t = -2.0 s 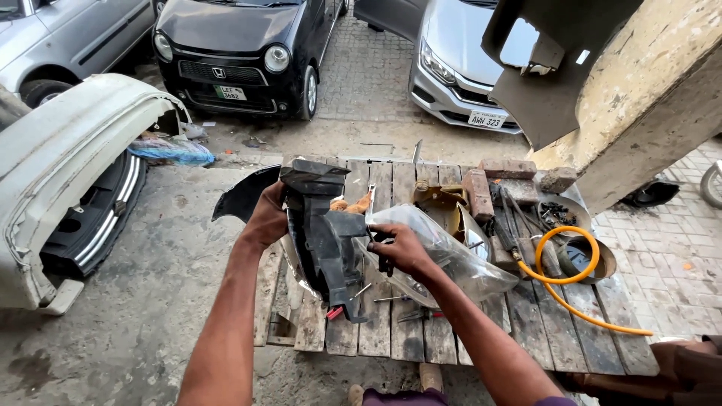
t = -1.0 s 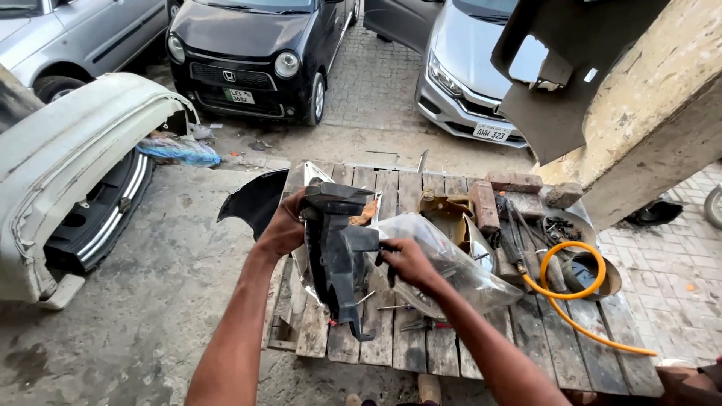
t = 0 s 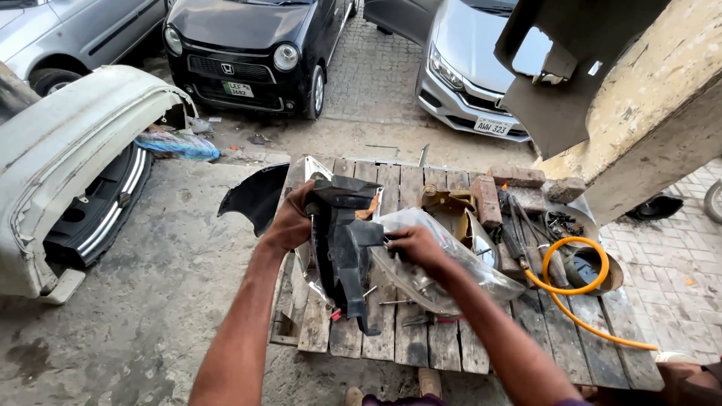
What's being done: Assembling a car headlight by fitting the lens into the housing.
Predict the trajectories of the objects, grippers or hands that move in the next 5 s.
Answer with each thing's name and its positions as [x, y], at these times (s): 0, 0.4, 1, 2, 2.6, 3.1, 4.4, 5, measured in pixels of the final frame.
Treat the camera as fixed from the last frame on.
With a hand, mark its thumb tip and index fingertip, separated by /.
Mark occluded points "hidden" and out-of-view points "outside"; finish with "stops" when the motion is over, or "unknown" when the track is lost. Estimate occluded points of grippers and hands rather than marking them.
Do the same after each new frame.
black headlight housing with chrome reflector: [342, 245] [342, 242] [353, 249] [354, 249] [348, 246] [359, 258] [349, 251] [347, 254]
small black metal hand tool: [394, 239] [394, 233] [403, 232] [405, 236] [396, 254] [405, 243] [402, 248] [392, 273]
left hand: [346, 223]/[343, 195] [346, 224]/[339, 198] [358, 227]/[353, 205] [355, 224]/[348, 206] [350, 224]/[341, 208] [364, 233]/[358, 211] [351, 225]/[341, 208] [343, 222]/[339, 208]
right hand: [388, 249]/[381, 240] [392, 242]/[386, 236] [401, 235]/[393, 237] [410, 240]/[401, 234] [394, 251]/[388, 236] [405, 245]/[395, 242] [396, 244]/[386, 237] [391, 276]/[383, 279]

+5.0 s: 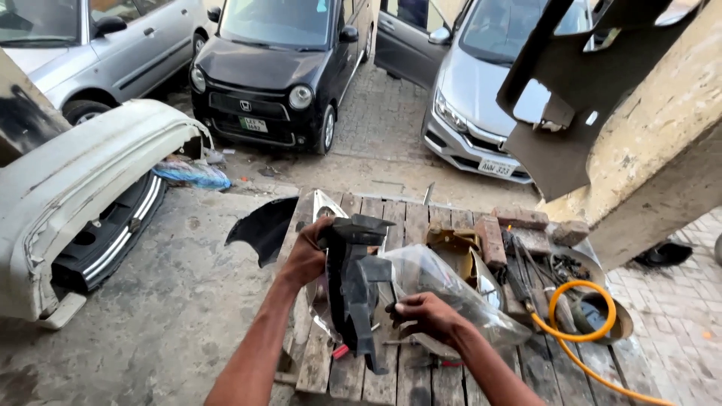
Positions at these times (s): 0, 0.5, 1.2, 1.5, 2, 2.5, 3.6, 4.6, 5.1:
black headlight housing with chrome reflector: [353, 285] [363, 288] [353, 265] [358, 276] [358, 276] [357, 284] stops
small black metal hand tool: [396, 307] [407, 264] [404, 278] [408, 272] [407, 283] [414, 265] [411, 257] [419, 261] [412, 251]
left hand: [351, 254]/[348, 240] [364, 267]/[359, 244] [355, 246]/[351, 222] [362, 253]/[358, 230] [353, 245]/[353, 235] [353, 252]/[358, 234] [358, 254]/[352, 238] [363, 260]/[354, 246] [356, 261]/[350, 241]
right hand: [396, 310]/[388, 313] [399, 258]/[400, 260] [400, 277]/[391, 265] [405, 273]/[395, 272] [398, 275]/[384, 267] [411, 275]/[398, 269] [395, 264]/[398, 261] [404, 261]/[399, 269] [399, 249]/[396, 258]

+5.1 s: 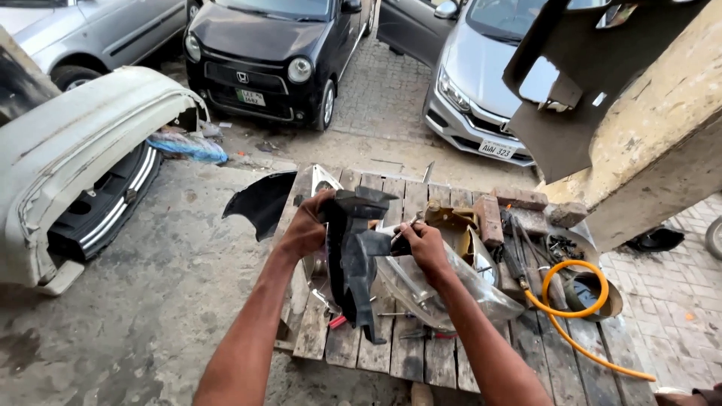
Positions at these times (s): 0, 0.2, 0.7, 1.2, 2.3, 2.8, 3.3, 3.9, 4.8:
small black metal hand tool: [411, 226] [411, 239] [401, 225] [411, 232] [411, 240] [414, 233] stops
left hand: [355, 234]/[349, 215] [353, 231]/[349, 210] [366, 240]/[362, 217] [353, 231]/[347, 211] [354, 231]/[350, 210] [363, 227]/[352, 216] [357, 224]/[349, 210] [373, 237]/[368, 218] [346, 233]/[338, 205]
right hand: [398, 224]/[394, 233] [405, 237]/[398, 237] [397, 225]/[393, 238] [400, 230]/[394, 233] [403, 237]/[394, 238] [406, 231]/[399, 236] [412, 227]/[402, 232] [390, 220]/[394, 226] [406, 228]/[398, 230]

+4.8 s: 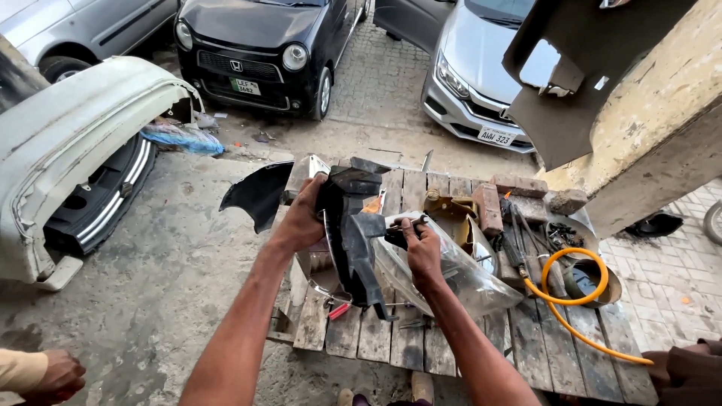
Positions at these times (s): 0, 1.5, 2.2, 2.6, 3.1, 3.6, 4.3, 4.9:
black headlight housing with chrome reflector: [350, 235] [345, 237] [296, 199] [308, 195] [298, 186] [312, 205] [320, 219] [333, 226]
small black metal hand tool: [411, 224] [422, 176] [406, 214] [408, 208] [411, 202] [414, 196] [417, 196] [401, 211]
left hand: [345, 224]/[335, 195] [340, 190]/[329, 187] [209, 135]/[226, 149] [227, 145]/[238, 144] [205, 159]/[210, 153] [269, 168]/[259, 161] [269, 159]/[268, 153] [347, 195]/[334, 183]
right hand: [405, 218]/[397, 220] [412, 176]/[404, 177] [397, 201]/[399, 202] [389, 210]/[402, 201] [408, 212]/[408, 235] [403, 192]/[400, 206] [407, 194]/[404, 205] [373, 219]/[374, 184]

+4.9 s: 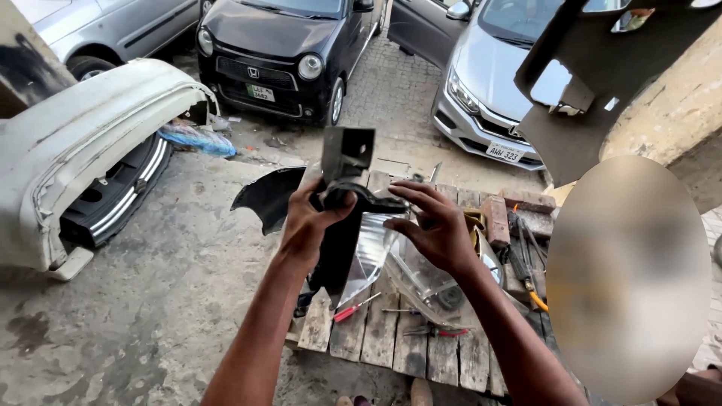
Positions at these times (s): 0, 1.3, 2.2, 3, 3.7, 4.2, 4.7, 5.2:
black headlight housing with chrome reflector: [347, 226] [368, 237] [369, 236] [380, 235] [375, 235] [376, 232] [380, 228] [382, 226]
small black metal hand tool: [413, 214] [427, 237] [435, 229] hidden hidden [508, 164] [495, 163] [495, 162]
left hand: [362, 197]/[350, 185] [365, 189]/[374, 188] [341, 199]/[361, 177] [410, 248]/[388, 189] [377, 234]/[361, 176] [361, 241]/[346, 174] [383, 240]/[367, 179] [380, 241]/[368, 180]
right hand: [386, 221]/[389, 188] [400, 223]/[404, 201] [405, 244]/[406, 215] [405, 244]/[412, 217] [387, 237]/[394, 204] [490, 157]/[480, 165] [474, 154]/[465, 162] [477, 147]/[460, 158]

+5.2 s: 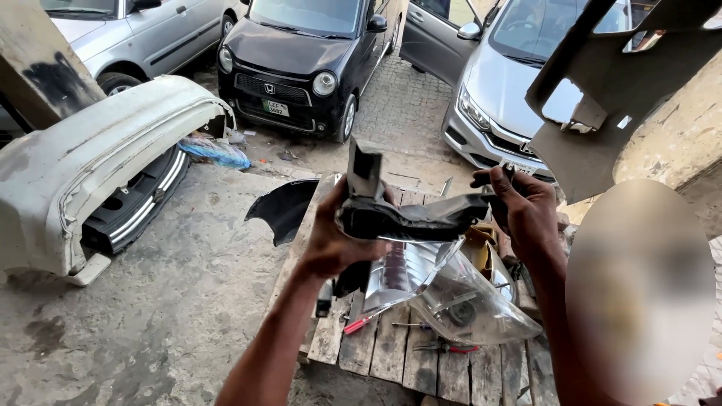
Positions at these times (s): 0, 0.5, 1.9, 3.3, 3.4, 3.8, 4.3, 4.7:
black headlight housing with chrome reflector: [398, 235] [381, 253] [327, 221] [363, 217] [363, 218] [360, 211] stops
small black metal hand tool: [509, 175] [462, 241] hidden hidden hidden hidden hidden hidden
left hand: [396, 249]/[386, 190] [391, 245]/[401, 203] [259, 227]/[241, 218] [354, 272]/[347, 264] [353, 273]/[344, 265] [344, 267]/[337, 260] [343, 268]/[333, 264] [348, 272]/[347, 269]
right hand: [491, 160]/[474, 171] [447, 236]/[444, 255] [409, 236]/[404, 258] [427, 221]/[437, 217] [427, 221]/[437, 216] [425, 219]/[436, 218] [424, 220]/[438, 221] [426, 213]/[448, 221]

